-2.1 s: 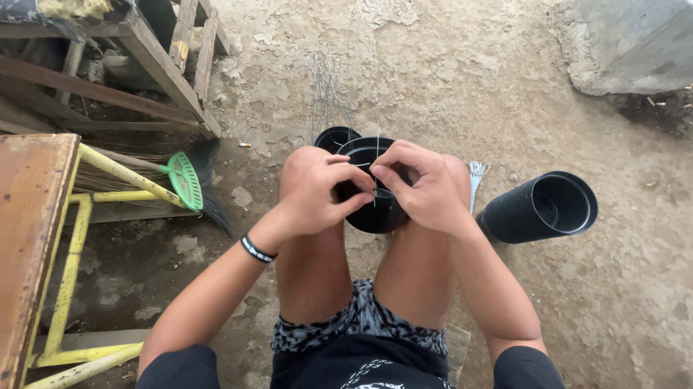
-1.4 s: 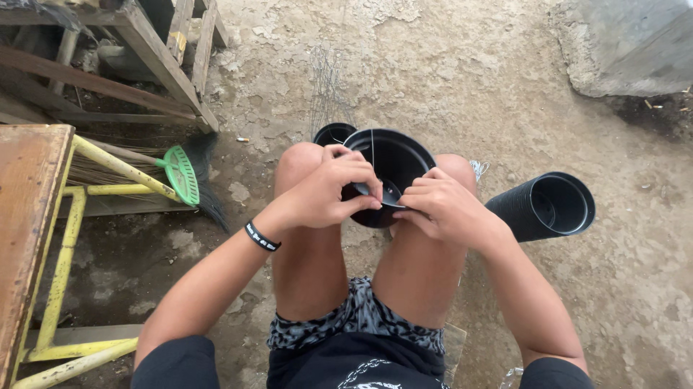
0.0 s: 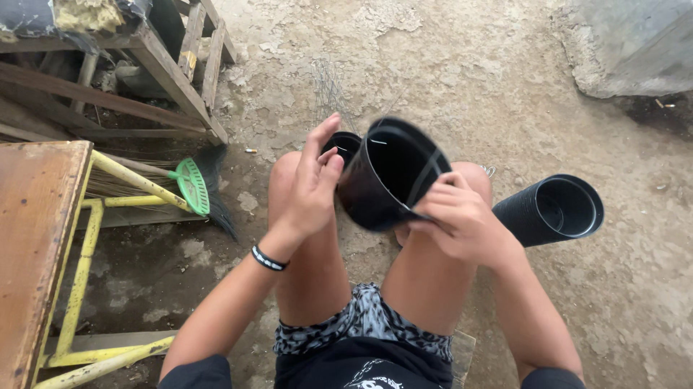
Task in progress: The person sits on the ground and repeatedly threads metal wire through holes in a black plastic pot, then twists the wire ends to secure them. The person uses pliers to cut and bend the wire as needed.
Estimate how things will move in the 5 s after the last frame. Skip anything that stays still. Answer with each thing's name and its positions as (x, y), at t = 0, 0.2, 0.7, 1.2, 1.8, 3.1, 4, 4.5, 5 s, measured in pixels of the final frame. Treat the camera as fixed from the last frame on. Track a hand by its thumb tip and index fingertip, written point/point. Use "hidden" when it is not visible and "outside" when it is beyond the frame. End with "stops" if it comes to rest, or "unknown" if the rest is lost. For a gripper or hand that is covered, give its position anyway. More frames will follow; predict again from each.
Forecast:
black plastic pot: (390, 175) (391, 218) (407, 199) (384, 175) (380, 175) (379, 175) (387, 175) (411, 141) (402, 141)
wire pot hanger: (424, 162) (374, 171) (400, 169) (445, 122) (452, 116) (438, 111) (447, 120) (400, 115) (351, 150)
left hand: (341, 160)/(340, 124) (352, 179)/(372, 154) (363, 185)/(360, 182) (391, 188)/(388, 183) (388, 191)/(389, 184) (388, 194)/(389, 192) (388, 197)/(384, 194) (377, 164)/(374, 164) (362, 164)/(358, 147)
right hand: (415, 227)/(417, 219) (445, 267)/(442, 264) (464, 179)/(466, 154) (412, 166)/(409, 159) (404, 166)/(401, 162) (393, 149)/(392, 152) (407, 208)/(411, 198) (393, 193)/(401, 193) (382, 190)/(381, 188)

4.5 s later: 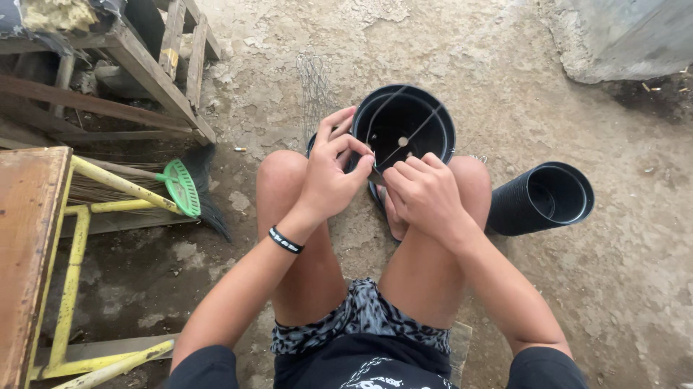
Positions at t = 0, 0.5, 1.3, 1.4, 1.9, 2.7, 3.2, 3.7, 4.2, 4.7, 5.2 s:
black plastic pot: (402, 134) (395, 135) (401, 119) (398, 122) (378, 185) (364, 200) (375, 193) (367, 202) (377, 187) (399, 167) (349, 152)
wire pot hanger: (390, 108) (342, 144) (354, 130) (354, 118) (352, 143) (326, 120) (333, 110) (334, 103) (346, 87) (382, 88) (351, 86)
left hand: (369, 159)/(366, 158) (354, 159)/(349, 142) (349, 132)/(353, 126) (346, 123)/(350, 113) (353, 144)/(371, 127) (268, 12)/(299, 46) (307, 20)/(337, 27) (325, 53)/(339, 84) (355, 22)/(369, 47) (378, 23)/(379, 42) (361, 46)/(363, 45)
right hand: (386, 187)/(394, 187) (374, 184)/(374, 182) (366, 161)/(368, 158) (360, 173)/(358, 156) (404, 231)/(406, 214) (355, 249)/(373, 240) (362, 237)/(377, 231) (357, 245)/(377, 239) (359, 230)/(376, 225) (385, 212)/(392, 206) (336, 194)/(346, 190)

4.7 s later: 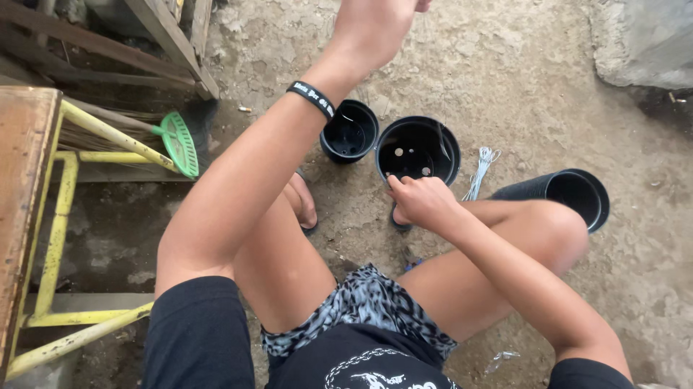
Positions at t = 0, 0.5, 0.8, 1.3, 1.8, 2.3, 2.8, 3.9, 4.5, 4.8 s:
black plastic pot: (417, 155) (363, 127) (355, 126) (352, 129) stops
wire pot hanger: (412, 65) (378, 57) (368, 63) (354, 76) (345, 82) (349, 77) hidden hidden hidden hidden
wire pot hanger: hidden hidden hidden hidden hidden hidden hidden (448, 207) (478, 197) (550, 62)
left hand: outside/(416, 11) (396, 13)/(398, 11) (384, 32)/(387, 26) (368, 54)/(373, 50) (353, 66)/(358, 61) (356, 69)/(356, 62) (327, 65)/(329, 53) (205, 50)/(209, 43) (317, 6)/(317, 4) (434, 107)/(432, 104)
right hand: (391, 196)/(398, 190) (341, 169)/(351, 167) (332, 172)/(343, 170) (332, 175)/(343, 173) (327, 179)/(339, 176) (345, 149)/(335, 114) (356, 160)/(342, 144) (440, 201)/(444, 203) (483, 197)/(483, 208) (550, 139)/(535, 134)

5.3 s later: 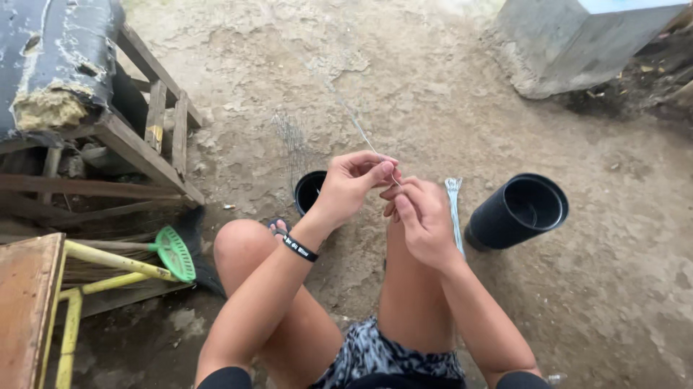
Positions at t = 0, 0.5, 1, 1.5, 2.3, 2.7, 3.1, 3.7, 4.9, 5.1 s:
wire pot hanger: (360, 128) (342, 123) (355, 147) (355, 151) (361, 188) (367, 197) (358, 183) (372, 164) (367, 187) (349, 191)
left hand: (386, 165)/(394, 161) (368, 161)/(372, 164) (357, 139)/(358, 145) (342, 123)/(345, 127) (317, 113)/(319, 118) (321, 115)/(323, 120) (304, 115)/(305, 119) (373, 150)/(372, 152) (398, 186)/(394, 182) (397, 191)/(391, 188)
right hand: (400, 196)/(388, 202) (383, 195)/(381, 206) (394, 223)/(398, 230) (406, 245)/(409, 249) (420, 273)/(423, 291) (412, 283)/(410, 298) (426, 281)/(416, 279) (434, 203)/(433, 182) (412, 179)/(414, 177) (408, 193)/(406, 181)

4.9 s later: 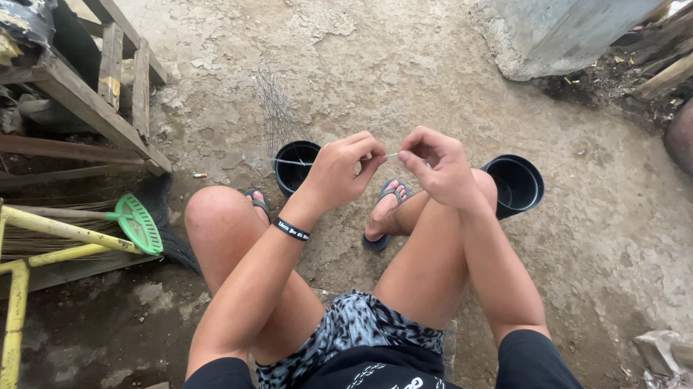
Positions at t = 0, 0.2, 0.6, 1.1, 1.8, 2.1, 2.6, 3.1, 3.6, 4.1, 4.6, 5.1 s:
wire pot hanger: (352, 160) (333, 163) (313, 174) (323, 177) (356, 154) (389, 150) (392, 148) (431, 122) (336, 145) (354, 151) (359, 154) (351, 158)
left hand: (384, 160)/(380, 157) (382, 166)/(376, 162) (371, 183)/(367, 180) (371, 187)/(364, 183) (374, 158)/(375, 149) (379, 154)/(384, 148) (382, 153)/(387, 145) (350, 134)/(349, 129) (326, 152)/(322, 155) (350, 148)/(338, 99) (356, 152)/(353, 146) (346, 153)/(342, 148)
right hand: (399, 154)/(401, 152) (394, 168)/(392, 156) (379, 185)/(377, 180) (378, 188)/(376, 188) (395, 158)/(391, 160) (403, 151)/(396, 152) (404, 154)/(397, 154) (552, 140)/(545, 142) (388, 160)/(387, 140) (351, 160)/(353, 157) (360, 157)/(359, 154) (358, 159)/(360, 157)

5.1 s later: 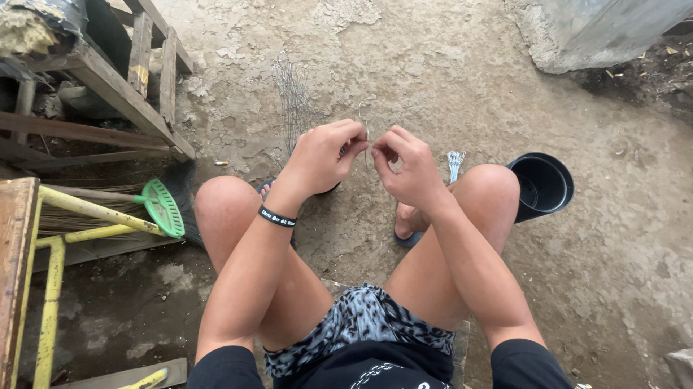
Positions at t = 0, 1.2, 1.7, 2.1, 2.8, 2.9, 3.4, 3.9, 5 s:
wire pot hanger: (368, 151) (351, 129) (381, 145) (380, 145) (378, 139) (377, 138) (377, 137) (376, 134) (400, 145)
left hand: (363, 145)/(359, 140) (328, 93)/(329, 99) (375, 139)/(372, 135) (375, 145)/(371, 140) (374, 142)/(372, 136) (372, 141)/(371, 135) (373, 136)/(370, 133) (376, 135)/(372, 133) (401, 140)/(397, 142)
right hand: (375, 152)/(377, 150) (372, 176)/(369, 168) (380, 147)/(379, 145) (380, 150)/(381, 148) (379, 146)/(380, 142) (380, 144)/(383, 140) (377, 146)/(379, 140) (381, 146)/(379, 132) (398, 131)/(402, 131)

